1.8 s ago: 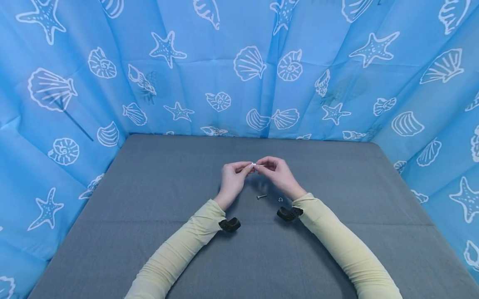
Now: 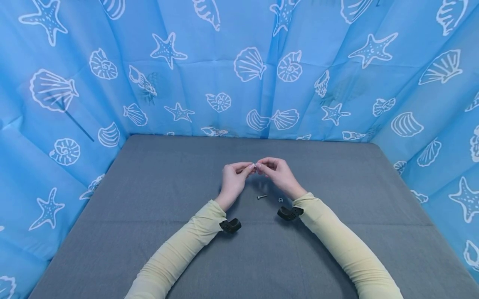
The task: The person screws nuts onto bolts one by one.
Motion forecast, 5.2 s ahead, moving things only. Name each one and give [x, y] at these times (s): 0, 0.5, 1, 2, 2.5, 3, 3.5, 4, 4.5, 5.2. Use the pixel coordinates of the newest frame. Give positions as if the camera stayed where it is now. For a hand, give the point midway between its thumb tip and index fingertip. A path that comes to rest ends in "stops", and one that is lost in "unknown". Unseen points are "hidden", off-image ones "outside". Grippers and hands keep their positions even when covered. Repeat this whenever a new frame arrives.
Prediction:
left hand: [258, 164] [259, 165] [259, 165] [258, 164] [256, 167] [257, 167] [257, 168] [258, 168] [257, 166] [261, 179]
right hand: [261, 166] [261, 166] [260, 166] [262, 166] [264, 170] [265, 170] [266, 169] [266, 169] [267, 169] [282, 177]

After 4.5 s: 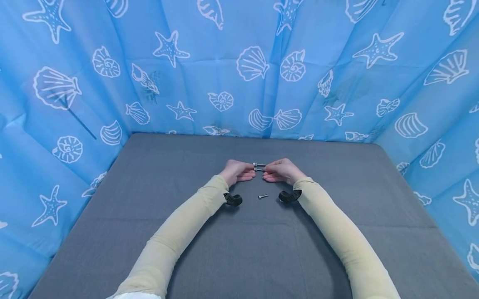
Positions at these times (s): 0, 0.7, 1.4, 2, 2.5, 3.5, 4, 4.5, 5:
small silver bolt: [263, 196] [263, 196] [263, 196] [264, 197] [264, 197] [260, 173] stops
small silver hex nut: [282, 200] [282, 200] [281, 199] [281, 198] [282, 197] [266, 173] stops
left hand: [259, 166] [262, 179] [268, 194] [266, 200] [267, 199] [261, 174] stops
right hand: [269, 169] [284, 177] [286, 196] [286, 199] [286, 198] [269, 172] stops

